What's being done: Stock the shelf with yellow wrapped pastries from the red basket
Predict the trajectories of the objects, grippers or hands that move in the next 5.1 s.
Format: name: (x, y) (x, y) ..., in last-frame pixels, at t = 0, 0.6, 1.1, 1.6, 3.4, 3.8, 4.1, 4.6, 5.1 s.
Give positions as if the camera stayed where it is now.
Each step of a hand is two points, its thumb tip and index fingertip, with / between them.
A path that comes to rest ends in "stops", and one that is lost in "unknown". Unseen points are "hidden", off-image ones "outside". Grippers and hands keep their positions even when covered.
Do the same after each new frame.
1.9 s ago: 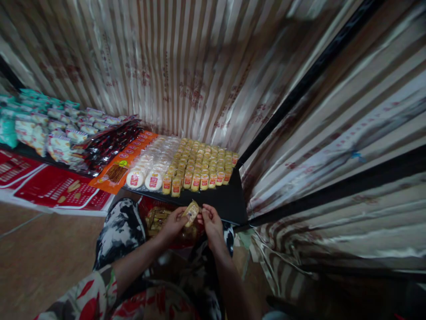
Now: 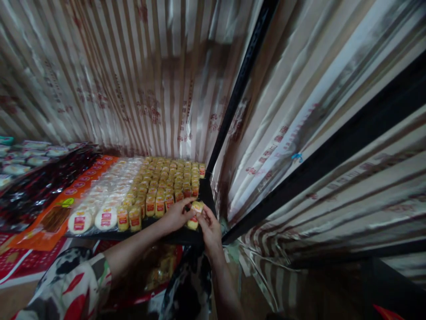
yellow wrapped pastry: (196, 213) (207, 177) (206, 173) (204, 171) (200, 175) stops
yellow wrapped pastry: hidden hidden hidden hidden hidden hidden hidden (139, 262) (162, 244)
left hand: (193, 211)/(195, 199) (205, 176)/(207, 169) (204, 171)/(205, 169) (203, 169)/(203, 169) (128, 272)/(130, 265) (127, 276)/(126, 270) (120, 281)/(130, 263) (121, 278)/(134, 255) (149, 255)/(152, 248)
right hand: (199, 213)/(201, 204) (209, 185)/(213, 178) (207, 181)/(208, 176) (206, 179)/(203, 177) (132, 274)/(125, 277) (133, 274)/(129, 276) (136, 262)/(133, 258) (144, 259)/(143, 254) (174, 239)/(168, 237)

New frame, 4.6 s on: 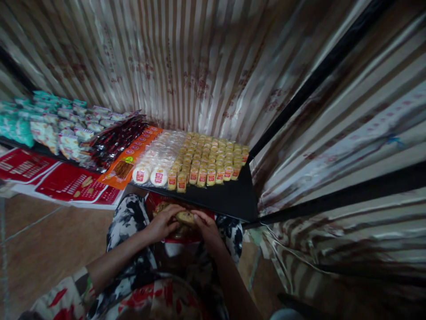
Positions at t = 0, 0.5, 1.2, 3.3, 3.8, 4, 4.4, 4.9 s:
yellow wrapped pastry: (186, 217) (207, 209) (221, 196) (239, 174) stops
left hand: (176, 223)/(186, 210) (200, 213)/(200, 209) (224, 189)/(220, 185) (258, 154)/(261, 156) (241, 195)/(252, 196) (213, 221)/(221, 223) (170, 220)/(172, 215) (164, 212)/(165, 212)
right hand: (195, 215)/(191, 212) (224, 207)/(215, 204) (230, 200)/(226, 198) (246, 176)/(245, 165) (253, 177)/(254, 170) (243, 187)/(243, 181) (179, 223)/(174, 220) (174, 226)/(169, 227)

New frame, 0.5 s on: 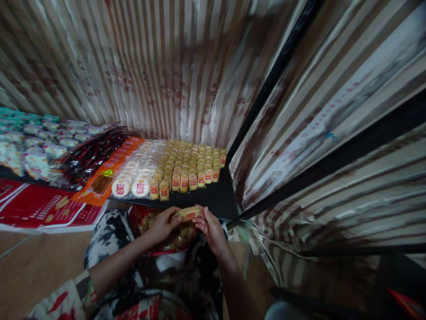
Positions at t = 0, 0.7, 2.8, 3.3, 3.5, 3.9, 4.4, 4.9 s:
yellow wrapped pastry: (190, 213) (202, 198) (219, 175) stops
left hand: (182, 218)/(182, 214) (202, 191)/(199, 188) (233, 155)/(235, 157) (219, 195)/(228, 194) (196, 224)/(204, 224) (156, 230)/(158, 225) (149, 223)/(151, 223) (155, 220)/(155, 218)
right hand: (203, 208)/(196, 207) (209, 201)/(207, 200) (225, 176)/(223, 166) (230, 177)/(230, 170) (221, 187)/(221, 181) (164, 232)/(159, 230) (160, 237)/(155, 239) (167, 225)/(165, 222)

